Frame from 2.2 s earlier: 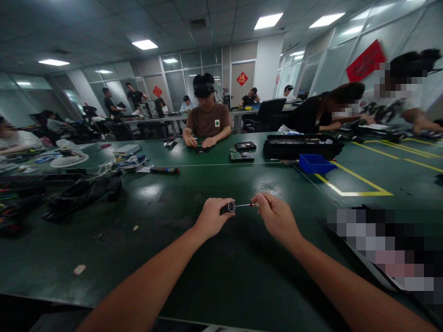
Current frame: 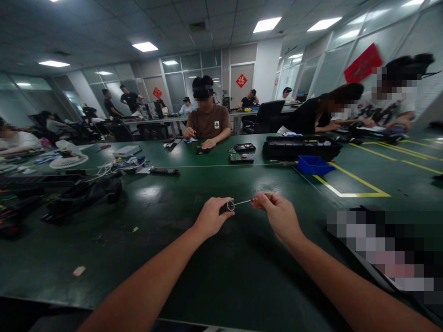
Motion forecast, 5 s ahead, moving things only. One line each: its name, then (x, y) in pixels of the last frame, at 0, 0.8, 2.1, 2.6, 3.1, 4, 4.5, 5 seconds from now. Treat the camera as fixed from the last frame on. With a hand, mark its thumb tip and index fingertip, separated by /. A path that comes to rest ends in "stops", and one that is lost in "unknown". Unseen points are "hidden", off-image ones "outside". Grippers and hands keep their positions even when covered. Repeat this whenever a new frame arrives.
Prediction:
left hand: (232, 213)/(234, 200) (233, 212)/(234, 200) (233, 214)/(235, 201) (233, 214)/(235, 202) (232, 212)/(235, 199) (233, 215)/(235, 203) (228, 205)/(228, 197) (242, 210)/(239, 210)

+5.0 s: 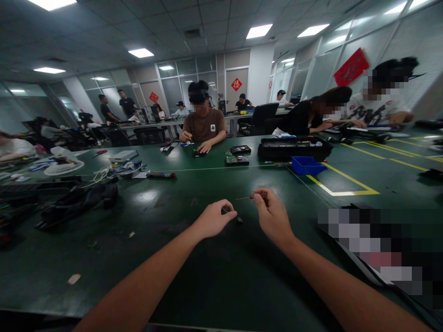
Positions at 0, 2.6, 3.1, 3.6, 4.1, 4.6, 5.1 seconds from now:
small red-handled screwdriver: (251, 196) (247, 200) (247, 200) (245, 202) (245, 202) (245, 209) (240, 205)
black cylindrical part with silver rim: hidden hidden hidden (69, 222) (171, 200) (224, 212) (220, 210)
right hand: (256, 195)/(253, 193) (252, 197)/(249, 195) (252, 196)/(249, 195) (249, 198)/(247, 197) (249, 198)/(247, 197) (248, 199)/(247, 205) (247, 202)/(243, 200)

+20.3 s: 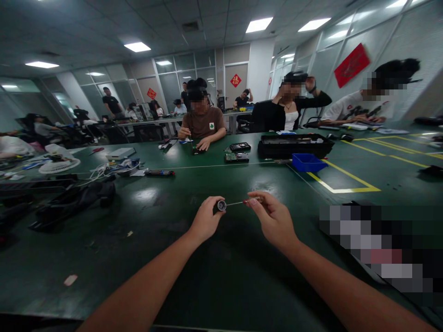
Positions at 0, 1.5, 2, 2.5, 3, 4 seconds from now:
right hand: (250, 200)/(246, 196) (245, 201)/(248, 209) (247, 201)/(242, 206) (250, 199)/(247, 197) (257, 190)/(252, 196) (253, 193)/(250, 197)

